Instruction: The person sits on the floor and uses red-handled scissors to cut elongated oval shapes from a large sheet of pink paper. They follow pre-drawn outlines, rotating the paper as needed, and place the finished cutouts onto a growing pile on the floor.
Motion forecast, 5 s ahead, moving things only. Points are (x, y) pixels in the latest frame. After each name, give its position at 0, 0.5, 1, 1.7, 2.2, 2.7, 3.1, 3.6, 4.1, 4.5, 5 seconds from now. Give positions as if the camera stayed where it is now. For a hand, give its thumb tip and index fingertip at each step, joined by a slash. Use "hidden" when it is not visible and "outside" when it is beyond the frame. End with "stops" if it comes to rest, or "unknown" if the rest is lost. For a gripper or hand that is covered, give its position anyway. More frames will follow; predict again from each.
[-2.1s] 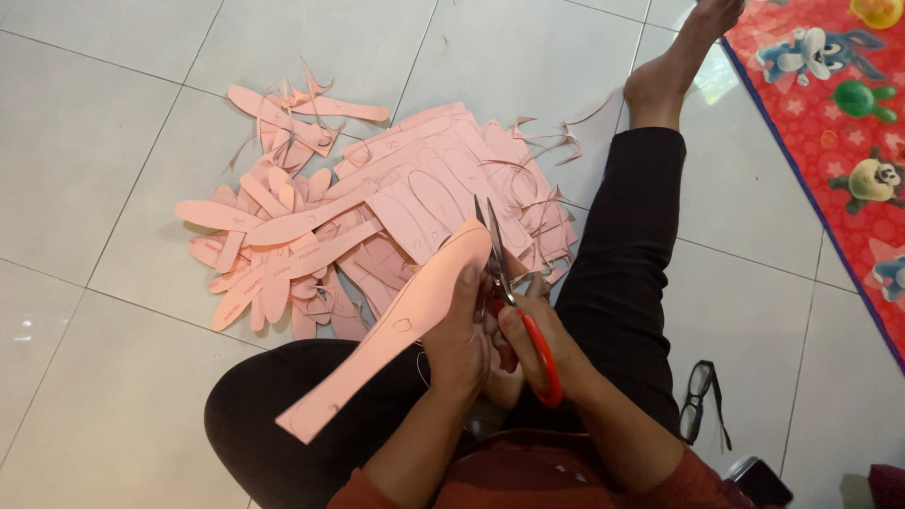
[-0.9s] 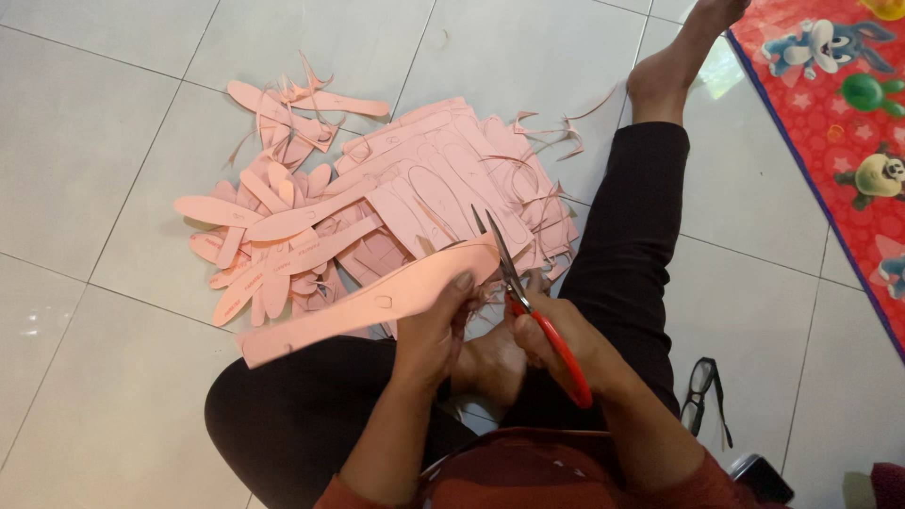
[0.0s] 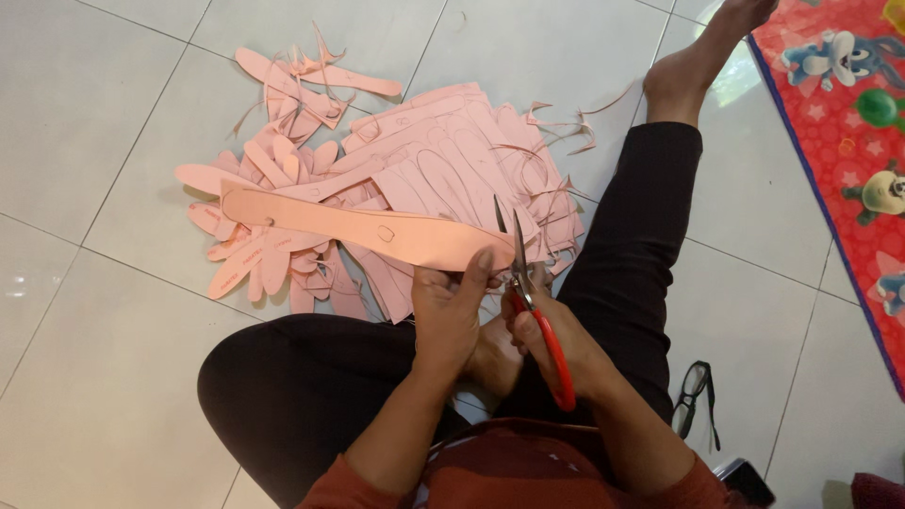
long pink paper strip with oval outline: (368, 229) (370, 209) (370, 202) (380, 172) (425, 175) (417, 172) (429, 168) (453, 177) (453, 178) (444, 184) (486, 211)
left hand: (486, 254)/(483, 254) (477, 255)/(482, 257) (473, 256)/(475, 261) (456, 244)/(445, 230) (483, 261)/(469, 237) (474, 254)/(463, 231) (467, 250)/(464, 231) (477, 262)/(477, 238) (478, 262)/(477, 235) (459, 248)/(444, 218) (493, 272)/(476, 234)
right hand: (520, 311)/(508, 321) (518, 317)/(518, 277) (520, 323)/(521, 328) (521, 323)/(529, 342) (520, 321)/(514, 315) (518, 318)/(527, 275) (525, 312)/(525, 329) (512, 322)/(508, 286) (520, 311)/(529, 272) (513, 323)/(520, 286) (522, 318)/(508, 274)

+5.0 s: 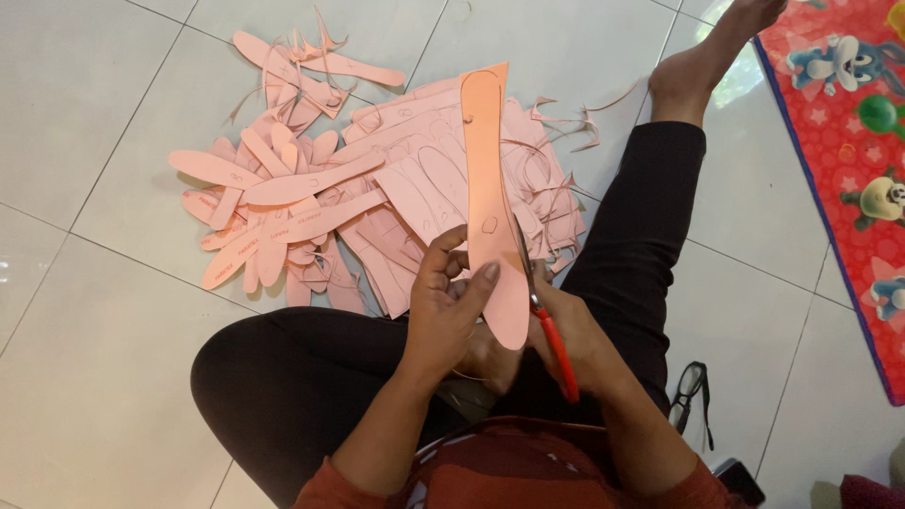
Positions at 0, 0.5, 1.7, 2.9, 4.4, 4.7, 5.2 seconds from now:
red-handled scissors: (537, 305) (533, 300) (536, 306) (526, 284) (529, 298) (524, 306) (523, 303)
long pink paper strip with oval outline: (488, 206) (477, 202) (495, 251) (508, 292) (517, 334) (500, 334) (510, 328)
right hand: (521, 316)/(508, 271) (521, 308)/(515, 289) (509, 317)/(509, 289) (504, 328)/(502, 300) (510, 324)/(505, 278) (509, 323)/(503, 268) (504, 332)/(503, 273)

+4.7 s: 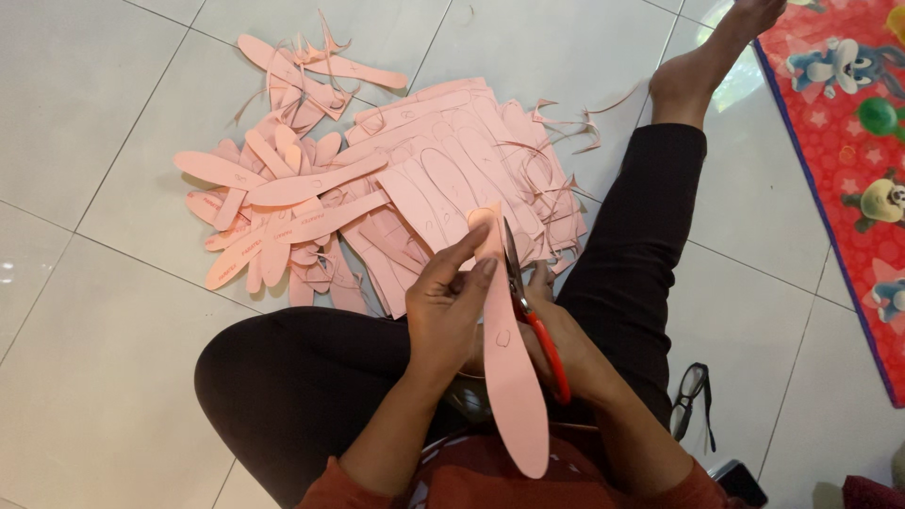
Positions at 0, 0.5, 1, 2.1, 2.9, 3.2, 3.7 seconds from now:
red-handled scissors: (526, 307) (525, 304) (526, 306) (536, 295) (542, 299) stops
long pink paper strip with oval outline: (502, 334) (512, 328) (515, 330) (529, 350) (516, 355) (503, 360) (496, 367)
left hand: (491, 266)/(483, 230) (490, 263)/(475, 226) (492, 262)/(476, 224) (516, 278)/(509, 247) (511, 282)/(508, 247) (508, 287)/(510, 251) (511, 295)/(518, 257)
right hand: (511, 323)/(505, 269) (506, 332)/(505, 274) (503, 334)/(497, 284) (515, 298)/(509, 271) (532, 314)/(515, 296) (528, 306)/(506, 299) (529, 310)/(515, 261)

